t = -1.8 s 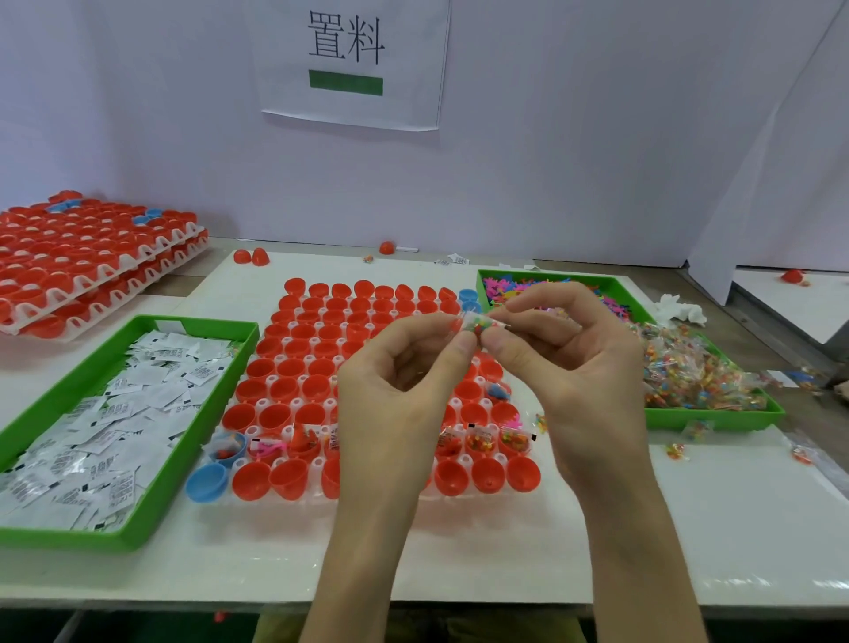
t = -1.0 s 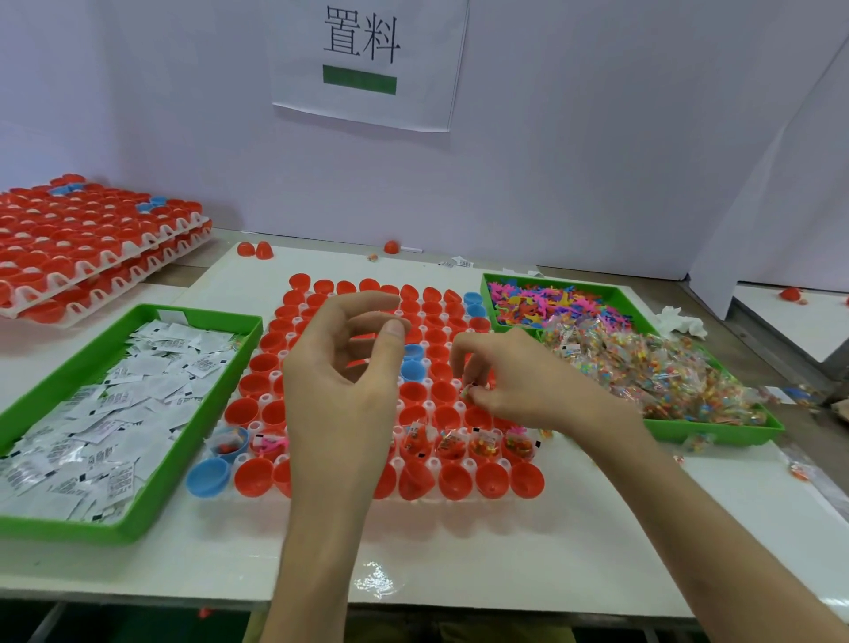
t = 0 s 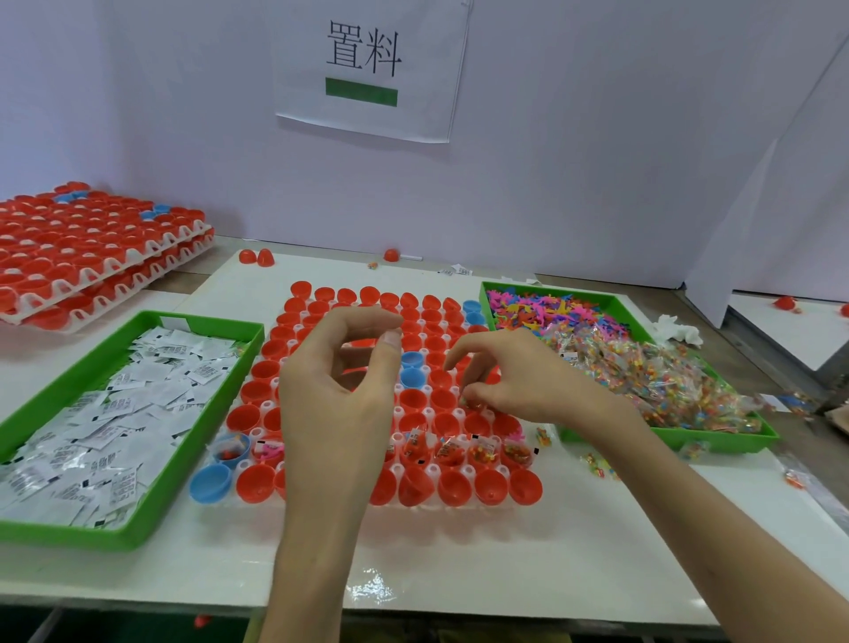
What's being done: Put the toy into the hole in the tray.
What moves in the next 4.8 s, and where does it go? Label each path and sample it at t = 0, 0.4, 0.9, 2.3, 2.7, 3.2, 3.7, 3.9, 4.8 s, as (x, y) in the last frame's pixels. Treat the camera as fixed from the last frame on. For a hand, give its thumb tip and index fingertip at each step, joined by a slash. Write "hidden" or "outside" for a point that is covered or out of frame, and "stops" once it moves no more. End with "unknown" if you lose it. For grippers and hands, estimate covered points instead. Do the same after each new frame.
pink plastic toy: hidden hidden hidden (535, 279) (504, 259) (488, 342) (475, 352) (468, 361) (471, 362)
white paper strip: hidden hidden hidden (199, 345) (242, 286) (478, 332) (492, 365) (482, 370) (481, 368)
left hand: (393, 329)/(404, 322) (298, 312)/(317, 303) (223, 353)/(221, 316) (180, 345)/(189, 345) (257, 282)/(240, 264) (479, 341)/(481, 330) (488, 353)/(495, 340) (479, 366)/(487, 349) (475, 367)/(486, 345)
right hand: (463, 389)/(440, 368) (545, 294)/(527, 293) (544, 317)/(541, 319) (529, 286)/(538, 285) (491, 262)/(497, 239) (497, 349)/(503, 314) (487, 348)/(486, 324) (564, 343)/(564, 324) (634, 391)/(634, 384)

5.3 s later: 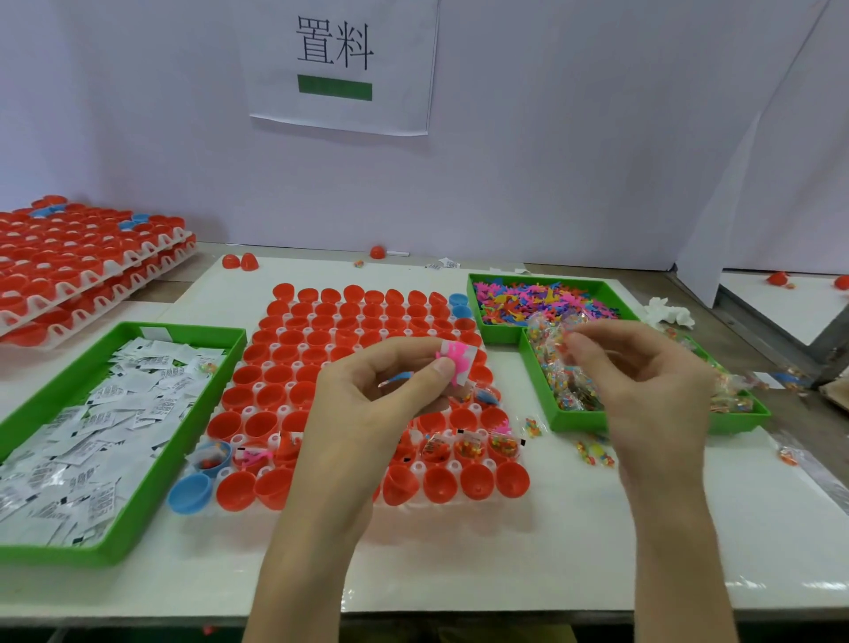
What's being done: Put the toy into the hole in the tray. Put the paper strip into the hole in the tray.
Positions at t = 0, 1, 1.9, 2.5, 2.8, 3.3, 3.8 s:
pink plastic toy: (458, 357) (460, 359) (424, 388) stops
clear candy packet: (569, 334) (463, 381) hidden hidden hidden (431, 389) (431, 389)
left hand: (454, 363)/(463, 342) (454, 362)/(447, 351) (309, 323)/(282, 302) (297, 324)/(267, 303) (306, 336)/(299, 321) (202, 347)/(210, 327) (172, 391)/(188, 377)
right hand: (568, 336)/(575, 328) (470, 364)/(462, 341) (425, 381)/(419, 378) (413, 382)/(412, 379) (413, 384)/(415, 369) (551, 300)/(554, 295) (550, 294)/(552, 297)

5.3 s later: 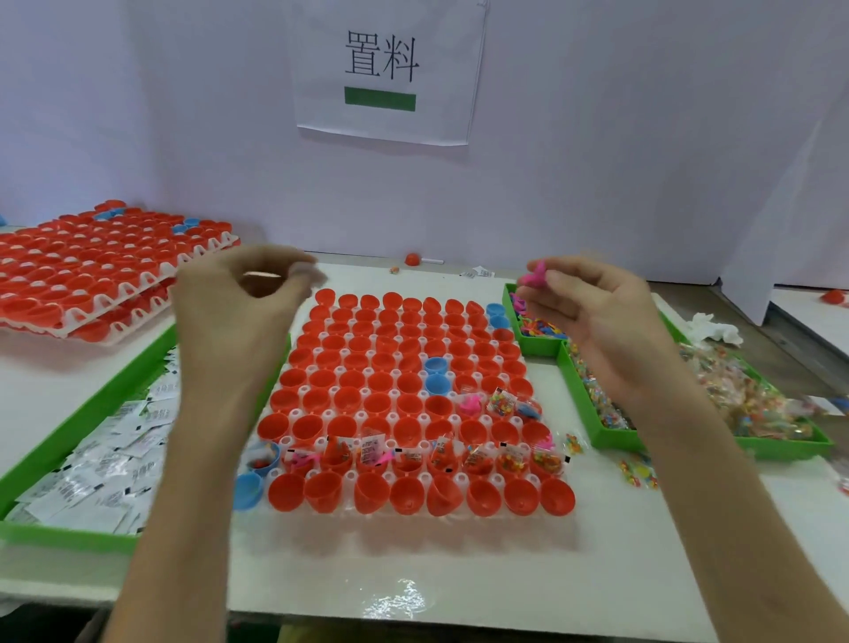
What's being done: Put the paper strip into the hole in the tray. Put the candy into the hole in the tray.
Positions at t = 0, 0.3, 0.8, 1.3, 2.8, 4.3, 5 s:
pink plastic toy: (535, 276) (531, 307) (488, 353) (502, 344) (500, 374) (438, 412) (440, 406)
white paper strip: (309, 274) (458, 317) (492, 333) (492, 352) (500, 374) hidden hidden
clear candy packet: hidden hidden hidden hidden (501, 390) hidden (440, 402)
left hand: (321, 265)/(318, 251) (457, 303)/(441, 312) (481, 335)/(482, 317) (509, 354)/(511, 329) (506, 383)/(501, 368) (338, 329)/(340, 323) (307, 343)/(320, 335)
right hand: (550, 278)/(531, 264) (540, 324)/(523, 301) (516, 357)/(507, 338) (506, 348)/(525, 327) (524, 370)/(517, 352) (432, 402)/(412, 380) (504, 298)/(491, 294)

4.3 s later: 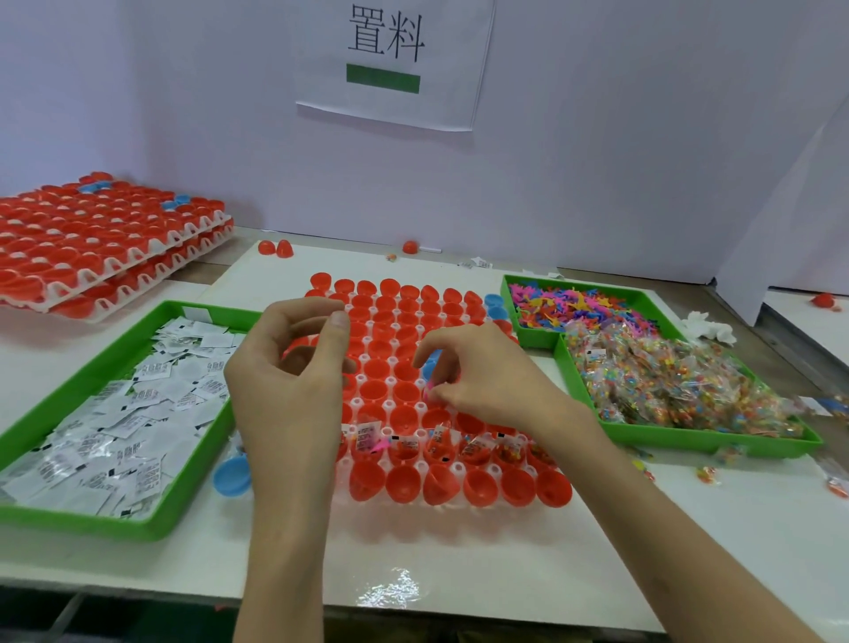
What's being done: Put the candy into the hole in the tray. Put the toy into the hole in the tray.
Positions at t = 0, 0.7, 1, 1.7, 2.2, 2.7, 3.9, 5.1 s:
orange plastic toy: hidden hidden hidden (575, 290) (570, 266) (540, 295) (495, 349) (487, 361)
white paper strip: hidden hidden hidden hidden (189, 369) (193, 345) (494, 342) (487, 367)
left hand: (338, 311)/(341, 305) (304, 325)/(318, 317) (199, 393)/(200, 355) (184, 344)/(182, 326) (194, 377)/(200, 368) (209, 338)/(189, 346) (494, 365)/(492, 339) (476, 361)/(481, 345)
right hand: (429, 391)/(410, 368) (506, 288)/(493, 283) (568, 303)/(570, 289) (580, 281)/(578, 288) (584, 262)/(571, 251) (552, 304)/(533, 285) (495, 352)/(505, 343) (662, 369)/(672, 356)

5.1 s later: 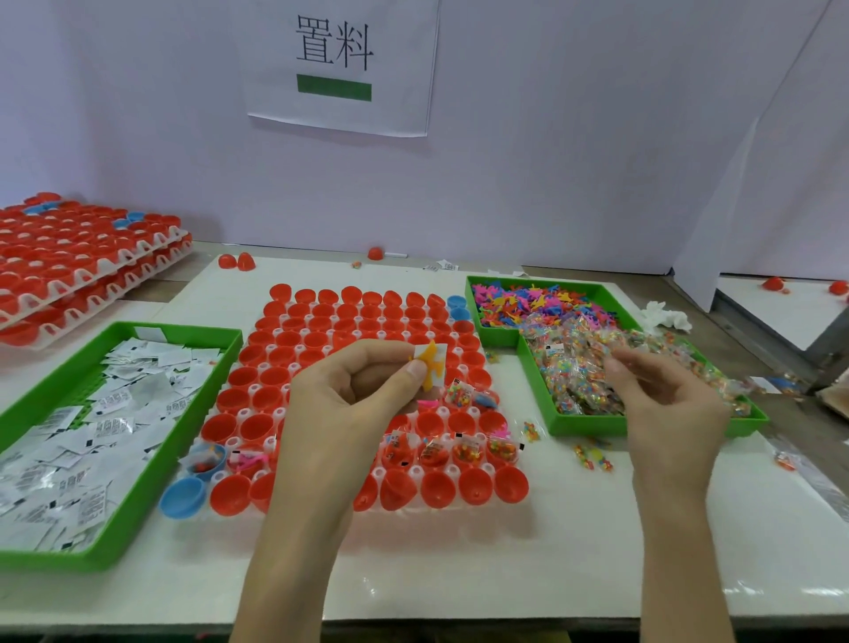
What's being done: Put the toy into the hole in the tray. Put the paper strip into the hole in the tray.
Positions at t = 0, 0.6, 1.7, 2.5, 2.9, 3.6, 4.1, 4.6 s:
orange plastic toy: (430, 363) (444, 366) (394, 376) (367, 402) stops
clear candy packet: (612, 349) (449, 384) (394, 380) (374, 393) (364, 399) stops
left hand: (419, 364)/(424, 348) (431, 373)/(448, 360) (221, 337)/(227, 320) (195, 343)/(206, 331) (194, 347)/(211, 334) (206, 351)/(223, 336) (226, 339)/(245, 328) (188, 380)/(186, 373)
right hand: (609, 359)/(616, 346) (449, 373)/(460, 352) (387, 368)/(389, 369) (346, 381)/(357, 386) (355, 360)/(373, 392) (348, 391)/(346, 375) (408, 321)/(403, 320) (539, 308)/(538, 307)

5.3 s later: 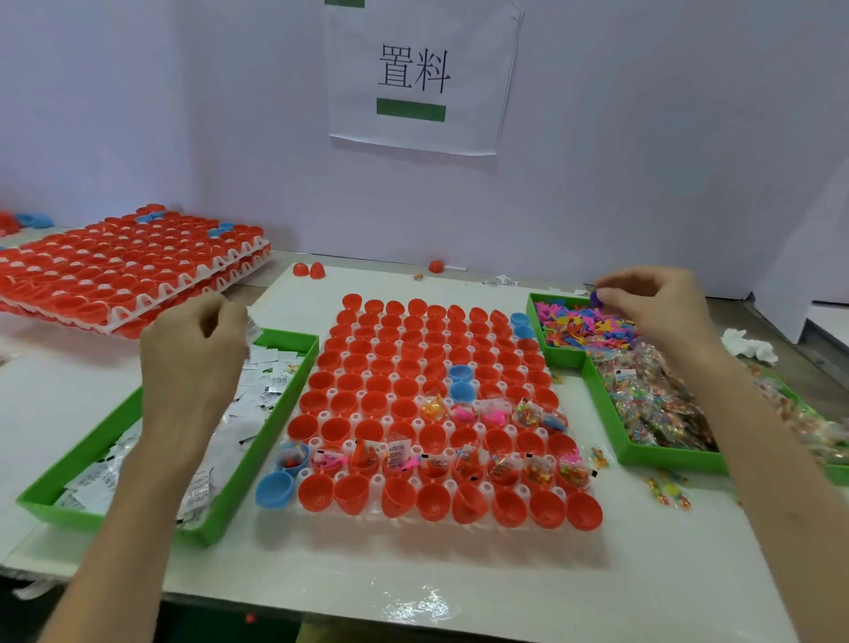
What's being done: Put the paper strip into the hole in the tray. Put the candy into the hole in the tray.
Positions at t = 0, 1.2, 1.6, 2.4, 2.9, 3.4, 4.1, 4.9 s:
purple plastic toy: (597, 297) (528, 373) (527, 394) (533, 385) (520, 386) (528, 386) (511, 391) (406, 394)
white paper strip: (251, 329) (516, 373) (526, 386) (530, 379) (512, 380) (524, 382) (515, 381) (404, 388)
clear candy packet: hidden hidden hidden (590, 376) (525, 367) (531, 393) (522, 388) hidden
left hand: (237, 309)/(247, 345) (532, 383)/(538, 365) (520, 402)/(530, 370) (523, 388)/(537, 363) (521, 385)/(518, 364) (523, 392)/(525, 378) (509, 387)/(514, 368) (293, 351)/(303, 339)
right hand: (599, 293)/(593, 285) (535, 376)/(536, 364) (618, 360)/(618, 356) (606, 370)/(601, 355) (540, 377)/(533, 364) (525, 401)/(533, 377) (505, 404)/(515, 367) (393, 388)/(392, 382)

